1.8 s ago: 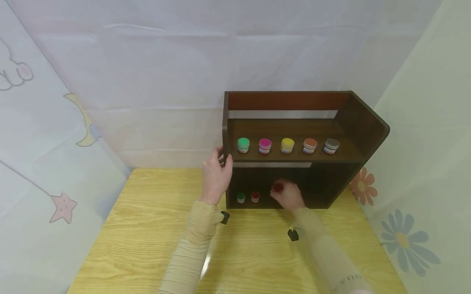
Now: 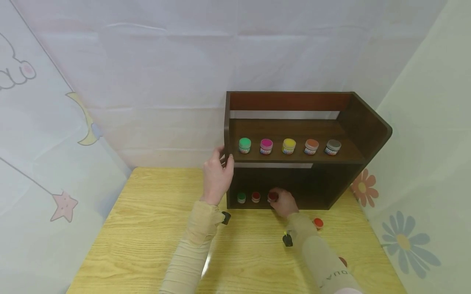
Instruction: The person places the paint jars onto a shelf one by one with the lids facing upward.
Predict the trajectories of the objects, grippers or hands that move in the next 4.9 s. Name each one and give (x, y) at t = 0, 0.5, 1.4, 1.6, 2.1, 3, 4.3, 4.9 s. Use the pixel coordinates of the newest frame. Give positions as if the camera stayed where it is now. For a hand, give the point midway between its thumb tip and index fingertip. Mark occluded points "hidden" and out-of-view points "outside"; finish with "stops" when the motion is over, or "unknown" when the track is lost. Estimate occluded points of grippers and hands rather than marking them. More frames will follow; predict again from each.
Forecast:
bright red paint jar: (318, 224) (318, 224) (318, 224) (318, 224) (318, 224) (318, 224) (314, 224) (314, 212)
right hand: (275, 198) (276, 197) (292, 186) (300, 187) (319, 190) (323, 212) (319, 229) (316, 215)

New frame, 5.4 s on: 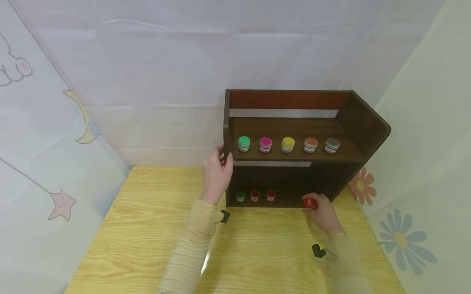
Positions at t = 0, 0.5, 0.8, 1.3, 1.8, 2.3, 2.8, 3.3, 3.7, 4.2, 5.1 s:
bright red paint jar: (310, 203) (306, 200) (306, 198) (307, 191) (303, 186) (299, 190) (291, 193) (290, 196) stops
right hand: (311, 205) (308, 200) (308, 196) (310, 190) (305, 184) (301, 190) (294, 193) (294, 197) (293, 197) (296, 191) (316, 196)

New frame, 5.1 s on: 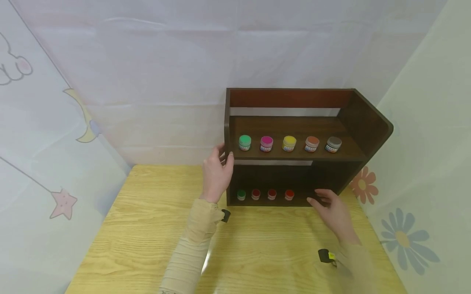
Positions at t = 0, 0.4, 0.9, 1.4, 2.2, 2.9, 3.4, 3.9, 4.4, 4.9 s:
reddish-brown paint jar: hidden (338, 260) (338, 260) (338, 260) (338, 260) (341, 256) (342, 255) (340, 250) (334, 240) (330, 235)
right hand: (317, 195) (332, 205) (349, 230) (347, 245) (339, 255) (339, 258) (341, 254) (339, 247) (333, 238) (330, 233)

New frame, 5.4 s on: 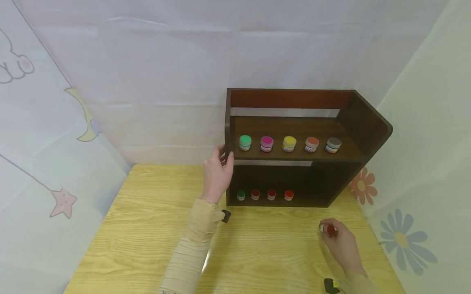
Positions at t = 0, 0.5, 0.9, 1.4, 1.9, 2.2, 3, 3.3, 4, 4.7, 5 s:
reddish-brown paint jar: (328, 229) (327, 226) (326, 221) (328, 210) (329, 195) (326, 189) (318, 185) (313, 188) (308, 194) stops
right hand: (326, 230) (328, 223) (327, 220) (328, 209) (329, 193) (328, 188) (319, 183) (315, 187) (311, 195) stops

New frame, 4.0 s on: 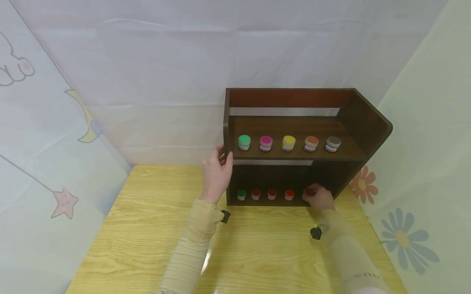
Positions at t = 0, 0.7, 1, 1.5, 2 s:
right hand: (312, 194) (310, 195) (311, 192) (314, 180) (307, 181)

